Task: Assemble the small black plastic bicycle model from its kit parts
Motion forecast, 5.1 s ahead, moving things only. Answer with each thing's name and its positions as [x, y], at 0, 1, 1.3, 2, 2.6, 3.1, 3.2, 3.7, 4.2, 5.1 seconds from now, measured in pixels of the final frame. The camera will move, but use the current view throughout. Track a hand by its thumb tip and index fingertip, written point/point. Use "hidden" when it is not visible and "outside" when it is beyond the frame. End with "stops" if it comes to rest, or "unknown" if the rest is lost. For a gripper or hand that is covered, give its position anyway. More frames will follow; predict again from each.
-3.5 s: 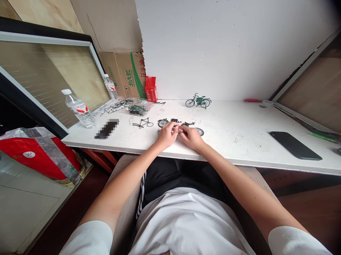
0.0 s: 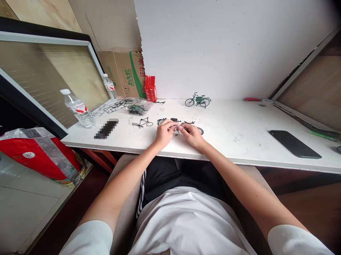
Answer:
black plastic bicycle frame: [142, 123] [142, 123] [142, 123] hidden hidden [143, 122] [144, 122] [151, 109] [165, 121] [176, 124]
small bicycle handlebar and fork piece: [177, 128] [180, 127] [180, 128] [180, 128] [180, 129] [180, 129] [180, 129] [180, 128] [182, 127] [186, 125]
left hand: [175, 126]/[179, 125] [162, 124]/[157, 118] [160, 128]/[160, 125] [153, 125]/[149, 120] [153, 125]/[150, 121] [144, 125]/[146, 123] [143, 125]/[146, 123] [151, 112]/[150, 111] [160, 118]/[158, 111] [174, 125]/[179, 114]
right hand: [179, 127]/[179, 132] [179, 127]/[180, 129] [178, 128]/[180, 130] [177, 129]/[180, 132] [177, 129]/[179, 132] [177, 130]/[179, 133] [177, 129]/[179, 132] [178, 129]/[179, 131] [179, 128]/[180, 130] [187, 119]/[185, 125]

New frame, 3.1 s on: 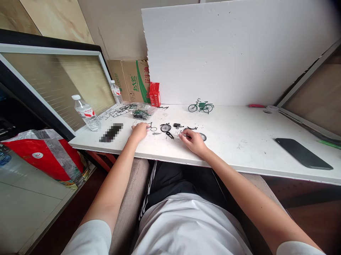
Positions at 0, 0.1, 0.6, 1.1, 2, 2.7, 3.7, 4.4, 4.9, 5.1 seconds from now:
black plastic bicycle frame: [147, 127] [147, 127] [155, 115] [168, 127] [178, 131] [182, 136] [183, 136] [185, 135] [182, 132] [183, 132]
small bicycle handlebar and fork piece: [183, 135] [182, 134] [183, 133] [184, 133] [189, 131] [188, 133] stops
left hand: [147, 130]/[150, 128] [147, 129]/[150, 127] [154, 117]/[153, 116] [163, 123]/[162, 116] [177, 130]/[181, 120] [179, 133]/[188, 122] [180, 134]/[188, 121] [179, 134]/[191, 123] [183, 133]/[179, 131] [184, 134]/[181, 132]
right hand: [179, 135]/[182, 138] [180, 135]/[182, 138] [181, 135]/[181, 136] [181, 134]/[183, 136] [190, 126]/[188, 131] [187, 130]/[190, 136] [187, 130]/[188, 136] [187, 132]/[191, 138] [188, 129]/[189, 134] [188, 129]/[191, 134]

